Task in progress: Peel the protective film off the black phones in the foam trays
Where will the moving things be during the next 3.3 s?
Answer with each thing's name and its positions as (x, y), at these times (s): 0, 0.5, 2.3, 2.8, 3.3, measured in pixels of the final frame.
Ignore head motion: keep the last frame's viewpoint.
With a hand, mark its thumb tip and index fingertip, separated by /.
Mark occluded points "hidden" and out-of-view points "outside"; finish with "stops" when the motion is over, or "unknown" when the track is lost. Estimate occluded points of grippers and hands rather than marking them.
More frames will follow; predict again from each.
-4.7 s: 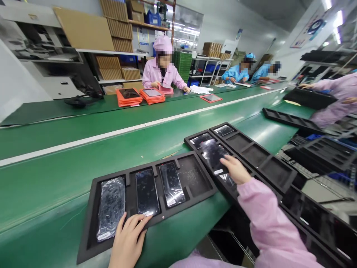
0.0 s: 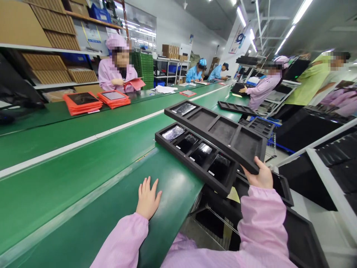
black foam tray filled with phones: (194, 153) (194, 153) (194, 153) (195, 166) (203, 174)
black foam tray with one phone: (215, 129) (200, 147) hidden (199, 148) (211, 153)
black foam tray filled with phones: (190, 164) (190, 164) (190, 164) (192, 168) (204, 175)
right hand: (253, 159)/(257, 155) (231, 172)/(238, 167) unknown

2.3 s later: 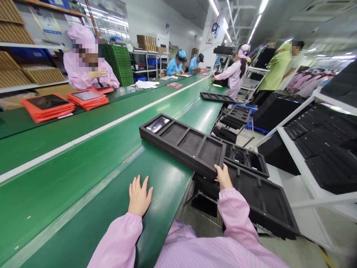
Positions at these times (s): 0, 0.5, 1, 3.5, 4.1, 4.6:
black foam tray filled with phones: (180, 153) (182, 153) (194, 158) hidden hidden hidden
black foam tray with one phone: hidden (185, 139) (198, 142) hidden hidden hidden
black foam tray filled with phones: (178, 159) (180, 158) (192, 164) hidden hidden hidden
left hand: (149, 186)/(147, 177) (150, 186)/(148, 177) (150, 187)/(147, 176) outside unknown

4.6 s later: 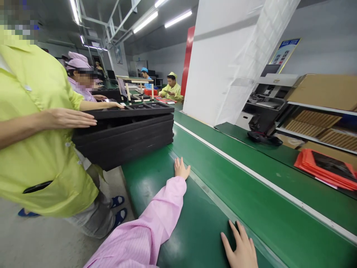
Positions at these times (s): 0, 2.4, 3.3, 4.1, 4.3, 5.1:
black foam tray with two phones: hidden (127, 120) (216, 260) outside (238, 255) (215, 231)
clear protective film: hidden hidden outside outside outside (202, 224)
left hand: (188, 166)/(181, 158) (139, 128)/(131, 125) outside/(192, 262) (202, 264)/(207, 241) outside/(216, 259) (190, 197)/(203, 195)

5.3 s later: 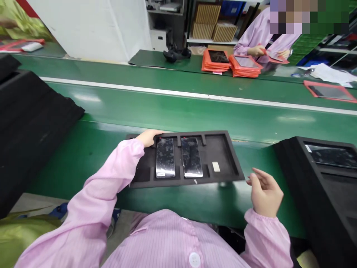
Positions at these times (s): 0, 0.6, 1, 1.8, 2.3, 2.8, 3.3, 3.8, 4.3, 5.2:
black foam tray with two phones: (178, 157) (189, 169) stops
clear protective film: (165, 157) (171, 165) (170, 165) (170, 165) (170, 165) (170, 165) (174, 161) (179, 164) (180, 165) (173, 165)
left hand: (151, 139)/(164, 133) (158, 142)/(167, 134) (156, 141)/(159, 138) (155, 157)/(162, 159) (157, 154)/(161, 156) (153, 143)/(156, 140) (152, 146)/(157, 137) stops
right hand: (247, 172)/(249, 168) (180, 147)/(179, 145) (180, 151)/(182, 148) (174, 148)/(174, 146) (171, 150)/(169, 146) (170, 148)/(168, 146) (181, 147)/(179, 152) (183, 147)/(185, 150) (183, 147)/(185, 150) (184, 150)/(181, 153)

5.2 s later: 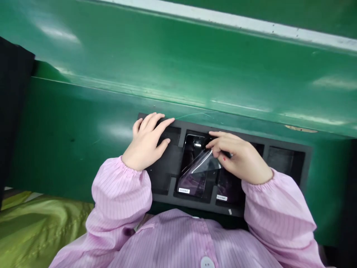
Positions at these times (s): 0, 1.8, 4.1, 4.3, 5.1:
right hand: (222, 151)/(217, 157) outside unknown

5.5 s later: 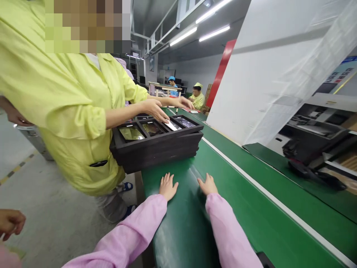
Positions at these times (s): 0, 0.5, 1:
left hand: (175, 183)/(174, 176) (172, 181)/(172, 175) (151, 179)/(147, 175)

